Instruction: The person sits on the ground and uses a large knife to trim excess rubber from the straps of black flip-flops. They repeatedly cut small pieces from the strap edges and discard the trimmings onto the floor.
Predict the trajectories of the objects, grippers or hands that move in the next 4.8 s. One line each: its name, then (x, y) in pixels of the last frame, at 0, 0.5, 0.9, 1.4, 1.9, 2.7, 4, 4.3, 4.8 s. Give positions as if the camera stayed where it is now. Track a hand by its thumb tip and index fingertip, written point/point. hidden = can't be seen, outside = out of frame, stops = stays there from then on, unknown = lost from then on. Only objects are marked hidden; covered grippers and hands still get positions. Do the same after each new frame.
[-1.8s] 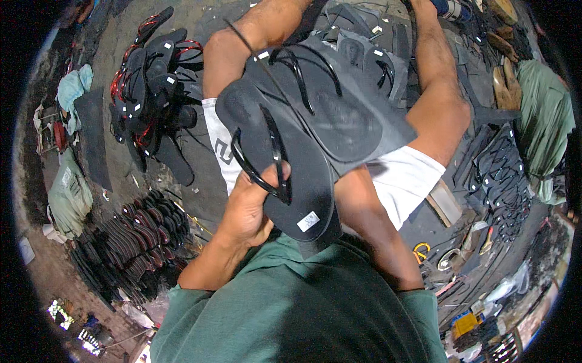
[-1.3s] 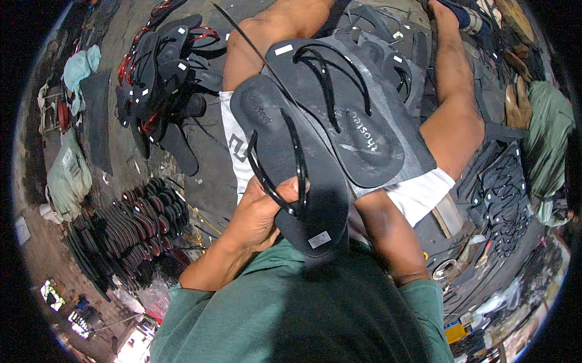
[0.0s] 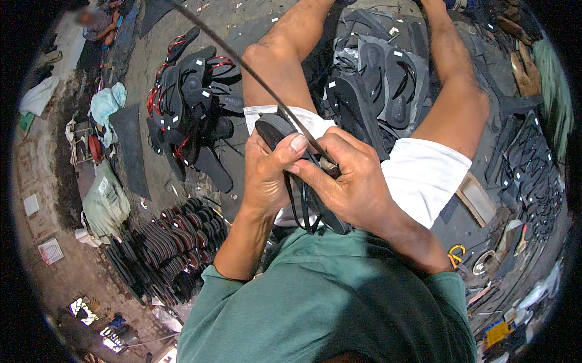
large knife with dark handle: (273, 95) (290, 118) (420, 102) (331, 223) (285, 151) (350, 97) (290, 113) (414, 87) (338, 106)
black flip-flop: (305, 181) (318, 171) (293, 158) (301, 180) (306, 178) (304, 165) (322, 163) (284, 121) (280, 77)
left hand: (300, 141)/(301, 125) (309, 134)/(303, 122) (289, 149)/(284, 108) (285, 171)/(297, 140) (295, 166)/(295, 141) (284, 121)/(306, 110) (327, 132)/(341, 130) (244, 83)/(259, 76) (261, 81)/(285, 73)
right hand: (294, 170)/(312, 156) (325, 167)/(335, 160) (424, 150)/(406, 125) (379, 257)/(376, 230) (349, 197)/(342, 160) (326, 198)/(331, 164) (382, 151)/(361, 119) (423, 107)/(407, 91) (385, 178)/(393, 149)

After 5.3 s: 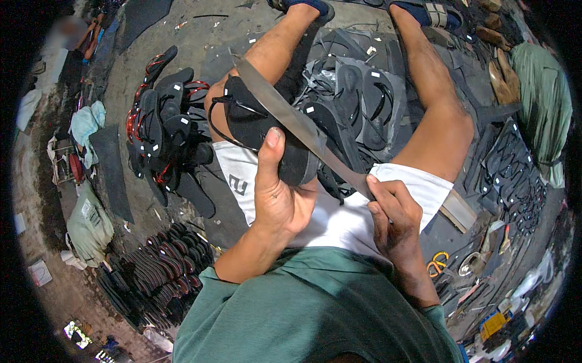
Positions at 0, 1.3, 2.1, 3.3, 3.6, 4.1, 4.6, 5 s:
large knife with dark handle: (314, 141) (268, 125) (324, 51) (277, 150) (271, 142) (286, 158) (322, 92) (347, 125)
black flip-flop: (268, 129) (282, 160) (286, 171) (295, 210) (297, 203) (313, 212) (287, 123) (312, 125)
left hand: (264, 136)/(285, 124) (287, 191)/(310, 187) (310, 236)/(310, 211) (286, 166)/(300, 153) (290, 166)/(306, 150) (318, 183)/(325, 178) (264, 198)/(301, 194) (314, 131)/(339, 114)
right hand: (363, 206)/(367, 176) (314, 170)/(311, 138) (328, 85)/(321, 78) (347, 196)/(339, 165) (347, 185)/(337, 152) (362, 166)/(345, 152) (369, 162)/(372, 134) (379, 206)/(393, 182)

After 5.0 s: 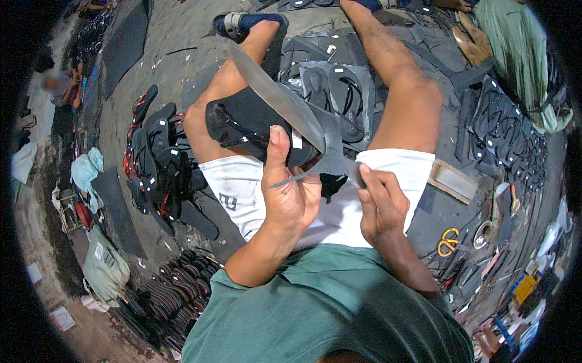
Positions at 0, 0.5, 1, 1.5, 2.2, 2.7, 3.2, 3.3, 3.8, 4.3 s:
large knife with dark handle: (305, 123) (278, 136) (294, 166) (258, 133) (397, 89) (344, 121) (370, 74) (361, 74) (298, 98) (243, 120)
black flip-flop: (264, 129) (264, 152) (263, 164) (269, 171) hidden hidden hidden hidden hidden hidden
black flip-flop: (302, 134) (302, 134) (302, 134) (302, 134) (310, 142) (320, 119) (305, 109) (264, 90) (260, 149) (264, 158)
left hand: (265, 133)/(288, 114) (275, 172)/(296, 157) (267, 190)/(291, 175) (280, 211)/(296, 177) (326, 157)/(299, 155) (336, 142)/(311, 135) (302, 129)/(298, 126) (271, 133)/(269, 124) (283, 177)/(280, 157) (294, 189)/(286, 173)
right hand: (357, 193)/(360, 165) (343, 190)/(331, 159) (354, 206)/(344, 182) (311, 175)/(299, 148) (383, 125)/(379, 127) (330, 124)/(338, 121) (349, 102)/(354, 102) (340, 103)/(344, 102) (285, 142)/(291, 102) (298, 147)/(289, 123)

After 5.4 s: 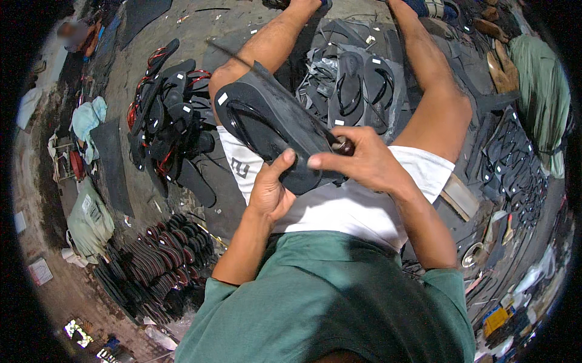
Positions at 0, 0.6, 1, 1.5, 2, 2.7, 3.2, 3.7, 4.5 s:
large knife with dark handle: (286, 100) (403, 169) (347, 127) (287, 135) (293, 76) (344, 87) (309, 189) (285, 111) (278, 106)
black flip-flop: (273, 132) (282, 93) (292, 91) (289, 125) (296, 129) (291, 165) (287, 192) (304, 178) (313, 160)
left hand: (293, 151)/(303, 138) (275, 88)/(291, 77) (284, 87)/(304, 78) (296, 153)/(316, 139) (298, 157)/(317, 145) (303, 212)/(301, 166) (254, 138)/(282, 137) (292, 131)/(310, 131) (310, 132)/(323, 132)
right hand: (315, 161)/(324, 152) (406, 177)/(405, 149) (385, 192)/(394, 167) (362, 187)/(351, 163) (326, 113)/(321, 93) (317, 155)/(322, 136) (361, 227)/(357, 200) (353, 173)/(344, 138) (343, 150)/(330, 121)

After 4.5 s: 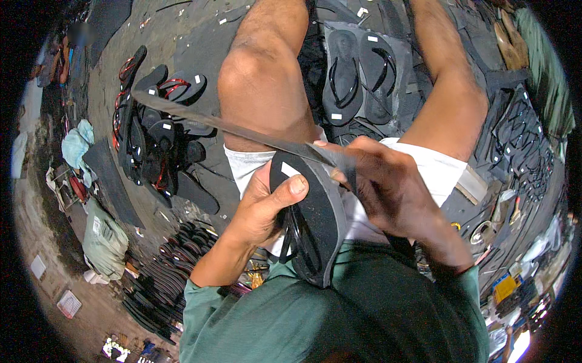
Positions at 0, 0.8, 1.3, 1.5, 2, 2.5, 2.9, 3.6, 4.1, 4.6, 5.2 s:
large knife with dark handle: (259, 138) (363, 116) (311, 155) (304, 163) (295, 149) (296, 183) (281, 167) (278, 175) (261, 117) (325, 32) (273, 169)
black flip-flop: (309, 216) (292, 208) (244, 137) (255, 140) (280, 157) (278, 152) (283, 153) (285, 170) (289, 166) (289, 179) (286, 225)
left hand: (302, 179)/(318, 161) (252, 172)/(256, 145) (245, 161)/(264, 136) (252, 165)/(268, 144) (305, 203)/(318, 169) (283, 208)/(304, 177) (290, 205)/(314, 174) (296, 228)/(320, 200) (311, 238)/(323, 188) (314, 258)/(323, 212) (238, 163)/(276, 161)
right hand: (343, 181)/(325, 149) (366, 110)/(342, 88) (374, 215)/(380, 196) (371, 220)/(377, 201) (364, 198)/(356, 171) (376, 234)/(372, 210) (363, 223)/(363, 198) (359, 224)/(351, 197) (327, 163)/(318, 133) (335, 57)/(326, 53) (356, 211)/(351, 190)

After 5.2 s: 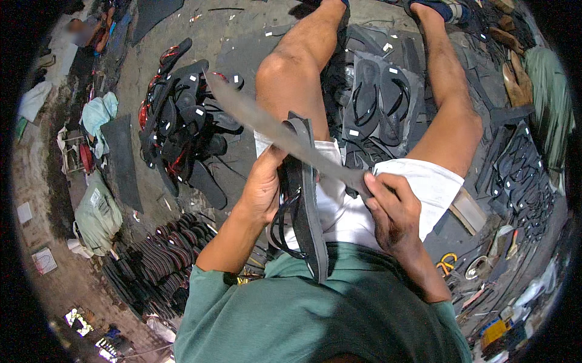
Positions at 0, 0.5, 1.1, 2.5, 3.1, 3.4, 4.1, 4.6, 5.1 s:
large knife with dark handle: (300, 150) (306, 142) (295, 131) (381, 103) (354, 121) (333, 133) (337, 119) (475, 122) (480, 127)
black flip-flop: (303, 200) (315, 200) (319, 195) (341, 112) (341, 136) (332, 138) (332, 162) (357, 157) (357, 157)
rubber sheet with a pair of black flip-flops: (380, 100) (380, 100) (380, 100) (380, 100) (380, 100) (380, 100) (380, 100) (380, 100) (398, 78)
left hand: (275, 134)/(305, 142) (300, 141)/(322, 144) (323, 151)/(331, 142) (349, 108)/(373, 101) (352, 146)/(364, 137) (341, 163)/(357, 154) (348, 201)/(348, 173) (341, 104)/(338, 99) (378, 90)/(367, 83)
right hand: (365, 202)/(365, 175) (368, 188)/(368, 160) (383, 167)/(364, 141) (404, 194)/(424, 169) (400, 205)/(408, 177) (396, 206)/(392, 179) (369, 168)/(365, 146) (465, 148)/(451, 141) (465, 158)/(455, 144)

